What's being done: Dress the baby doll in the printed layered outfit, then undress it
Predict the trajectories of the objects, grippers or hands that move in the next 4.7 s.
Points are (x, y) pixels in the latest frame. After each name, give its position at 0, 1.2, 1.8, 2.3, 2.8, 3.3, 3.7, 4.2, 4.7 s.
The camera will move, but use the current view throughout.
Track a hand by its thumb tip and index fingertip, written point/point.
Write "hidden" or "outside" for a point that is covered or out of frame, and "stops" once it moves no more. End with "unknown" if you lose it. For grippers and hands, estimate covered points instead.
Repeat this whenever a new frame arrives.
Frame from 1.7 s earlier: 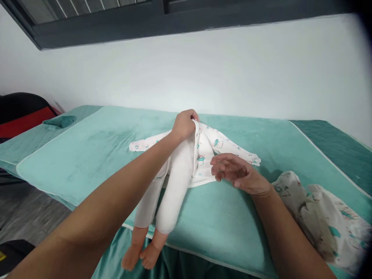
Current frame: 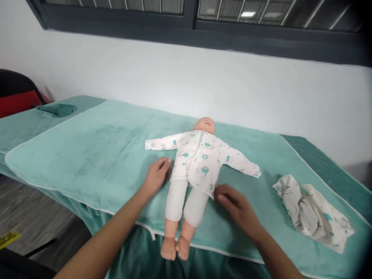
baby doll with white cloth body: (195, 167) (208, 152) stops
white printed baby shirt: (198, 159) (210, 143) (213, 143) (212, 142) (211, 140) (207, 141) (209, 142) (210, 143) (206, 142)
left hand: (172, 160)/(169, 170) (189, 142)/(188, 141) (190, 164)/(194, 153) (180, 162)/(185, 156) (186, 163)/(191, 163) (187, 160)/(189, 161) (191, 163)/(193, 162) stops
right hand: (218, 193)/(217, 194) (225, 148)/(225, 145) (233, 170)/(232, 163) (230, 170)/(227, 156) (219, 159)/(218, 164) (202, 124)/(204, 123) (212, 124)/(211, 121) (211, 128)/(212, 130) (207, 130)/(208, 131)

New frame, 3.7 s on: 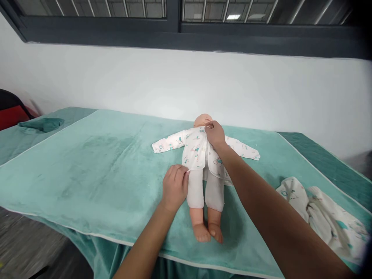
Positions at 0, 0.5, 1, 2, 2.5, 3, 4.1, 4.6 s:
white printed baby shirt: (205, 150) (205, 152) (199, 154) (211, 176) stops
white printed baby pants: (321, 215) (321, 215) (321, 215) (321, 215) (287, 217) (186, 257) hidden hidden
left hand: (187, 173)/(190, 173) (189, 174)/(191, 169) (187, 172)/(190, 171) (181, 165)/(182, 171) (181, 194)/(182, 198) (194, 248)/(176, 186) (199, 277)/(190, 230) unknown
right hand: (207, 128)/(206, 125) (206, 132)/(208, 135) (202, 136)/(203, 136) (251, 186)/(249, 170) (283, 199)/(287, 201) (208, 224)/(206, 190) unknown

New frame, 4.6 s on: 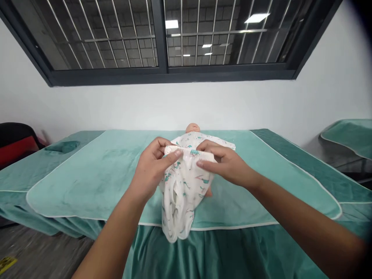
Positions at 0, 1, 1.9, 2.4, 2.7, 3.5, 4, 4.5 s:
white printed baby pants: (185, 188) (190, 204) (189, 205) (191, 198) (190, 208) (202, 220) (198, 206) (199, 191)
left hand: (182, 153)/(174, 153) (186, 161)/(185, 156) (189, 186)/(194, 180) (190, 183)/(196, 182) (196, 184)/(195, 182) (208, 204)/(207, 210) (210, 186)/(211, 188) (206, 182)/(209, 177)
right hand: (197, 169)/(199, 169) (191, 176)/(184, 178) (203, 167)/(189, 168) (204, 170)/(192, 164) (207, 197)/(183, 191) (213, 212)/(209, 204) (215, 192)/(212, 187) unknown

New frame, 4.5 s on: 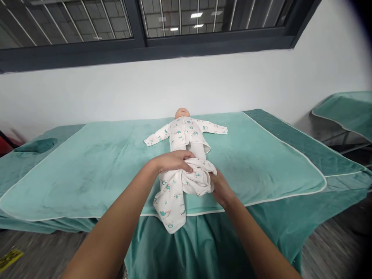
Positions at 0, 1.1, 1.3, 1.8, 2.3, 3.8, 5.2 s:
white printed baby pants: (183, 185) (189, 173) (189, 173) (196, 169) (196, 157) (192, 156) (197, 155)
left hand: (193, 172)/(197, 166) (191, 149)/(192, 146) (195, 152)/(193, 151) (202, 144)/(199, 149) (196, 132)/(191, 132) (187, 133)/(184, 138) (189, 136)/(191, 139)

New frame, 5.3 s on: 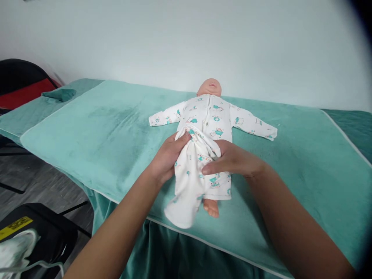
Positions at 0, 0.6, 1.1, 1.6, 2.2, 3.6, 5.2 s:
white printed baby shirt: (208, 116) (208, 116) (208, 116) (208, 116) (208, 116) (208, 116) (211, 126)
white printed baby pants: (196, 172) (198, 163) (206, 164) (202, 187) (201, 207) (193, 172) (199, 178)
left hand: (194, 131)/(200, 136) (194, 133)/(197, 137) (204, 147)/(205, 145) (199, 188)/(193, 183) (190, 223)/(185, 220) (172, 145)/(173, 146) (155, 136)/(149, 135)
right hand: (202, 168)/(194, 156) (202, 163)/(193, 151) (205, 146)/(193, 140) (199, 170)/(193, 172) (200, 188)/(202, 188) (193, 174)/(194, 174) unknown

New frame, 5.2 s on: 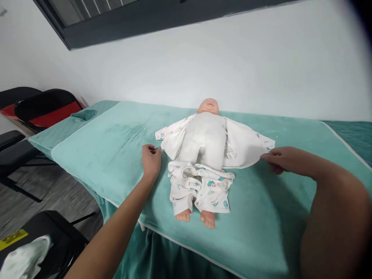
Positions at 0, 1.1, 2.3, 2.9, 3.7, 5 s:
white printed baby shirt: (210, 139) (205, 137) (206, 133) stops
white printed baby pants: (199, 186) (199, 186) (194, 182) (200, 177) (200, 179) (200, 175)
left hand: (160, 148)/(155, 147) (169, 122)/(170, 120) (191, 149)/(189, 153) (186, 139)/(182, 145) (181, 162)/(181, 162) (183, 153)/(178, 149)

